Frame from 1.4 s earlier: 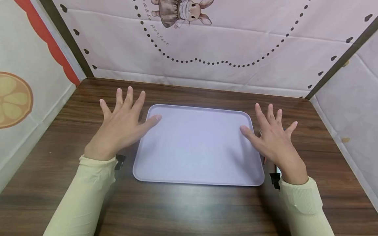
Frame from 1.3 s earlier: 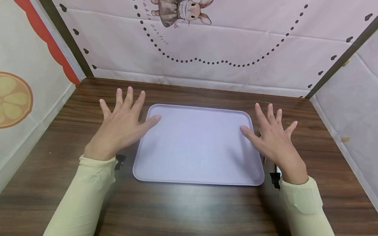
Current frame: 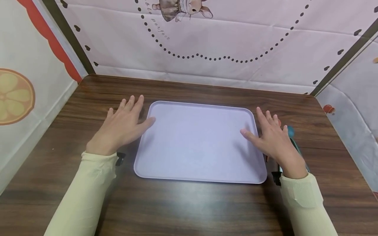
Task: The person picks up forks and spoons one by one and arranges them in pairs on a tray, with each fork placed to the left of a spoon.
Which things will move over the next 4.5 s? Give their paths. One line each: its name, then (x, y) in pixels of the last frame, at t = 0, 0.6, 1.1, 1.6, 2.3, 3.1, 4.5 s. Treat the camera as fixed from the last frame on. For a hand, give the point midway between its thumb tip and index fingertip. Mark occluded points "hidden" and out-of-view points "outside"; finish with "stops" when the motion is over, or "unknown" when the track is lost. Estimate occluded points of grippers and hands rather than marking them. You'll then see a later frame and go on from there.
left hand: (141, 107) (141, 111) (139, 112) (137, 114) (135, 118) (126, 129) (125, 134)
right hand: (242, 118) (241, 120) (239, 121) (239, 123) (240, 125) (242, 128) (250, 140)

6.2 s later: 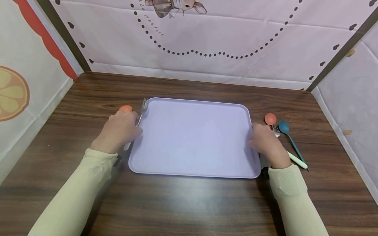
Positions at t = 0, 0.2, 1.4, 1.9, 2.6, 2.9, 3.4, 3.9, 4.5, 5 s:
white-handled metal fork: (138, 124) (139, 124) (147, 127) (148, 130) stops
left hand: (127, 128) (130, 128) (138, 131) (139, 132) (139, 136) (140, 137) (141, 137) (140, 135) (139, 131) (135, 128)

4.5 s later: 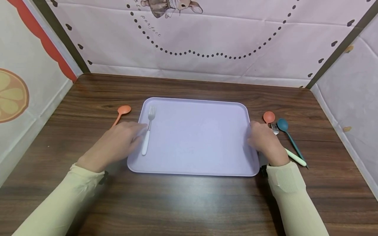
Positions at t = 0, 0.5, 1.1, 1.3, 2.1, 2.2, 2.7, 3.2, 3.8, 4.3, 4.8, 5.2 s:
orange plastic spoon: (114, 125) (114, 125) (114, 125) (114, 125) (114, 125) (114, 125) (118, 120) (118, 129) (117, 129) (121, 126) (123, 126) (127, 126)
left hand: (137, 131) (133, 128) (127, 125) (125, 124) (117, 125) (117, 125) (115, 126) (110, 132) (109, 134) (111, 133) (114, 130) (116, 129)

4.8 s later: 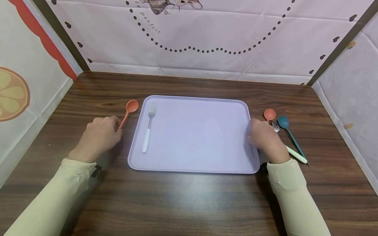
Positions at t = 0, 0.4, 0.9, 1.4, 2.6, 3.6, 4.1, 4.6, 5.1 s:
orange plastic spoon: (122, 123) (125, 123) (129, 123) (133, 124) (144, 123) (153, 129) (157, 130) stops
left hand: (115, 128) (117, 127) (121, 128) (126, 128) (135, 125) (147, 126) (151, 127) (152, 138) (153, 138)

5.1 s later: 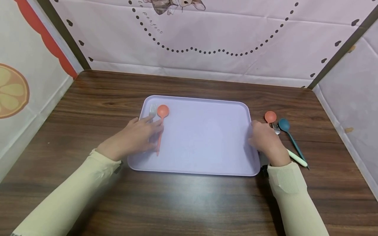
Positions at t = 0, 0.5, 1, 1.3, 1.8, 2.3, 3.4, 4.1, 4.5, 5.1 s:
left hand: (153, 139) (148, 123) (141, 121) (139, 120) (136, 121) (133, 126) stops
right hand: (244, 132) (244, 132) (244, 132) (244, 132) (244, 132) (244, 132) (244, 130) (245, 129) (250, 132) (255, 138)

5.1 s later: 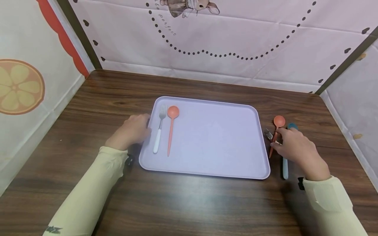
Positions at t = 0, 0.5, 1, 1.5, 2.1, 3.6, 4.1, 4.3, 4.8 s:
metal fork with pale blue handle: (285, 159) (285, 159) (287, 153) (286, 155) (287, 155) (280, 148) (272, 147) (269, 147) (262, 147)
right hand: (265, 140) (271, 143) (281, 145) (278, 148) (276, 149) (270, 141) (264, 140) (261, 138) (255, 139)

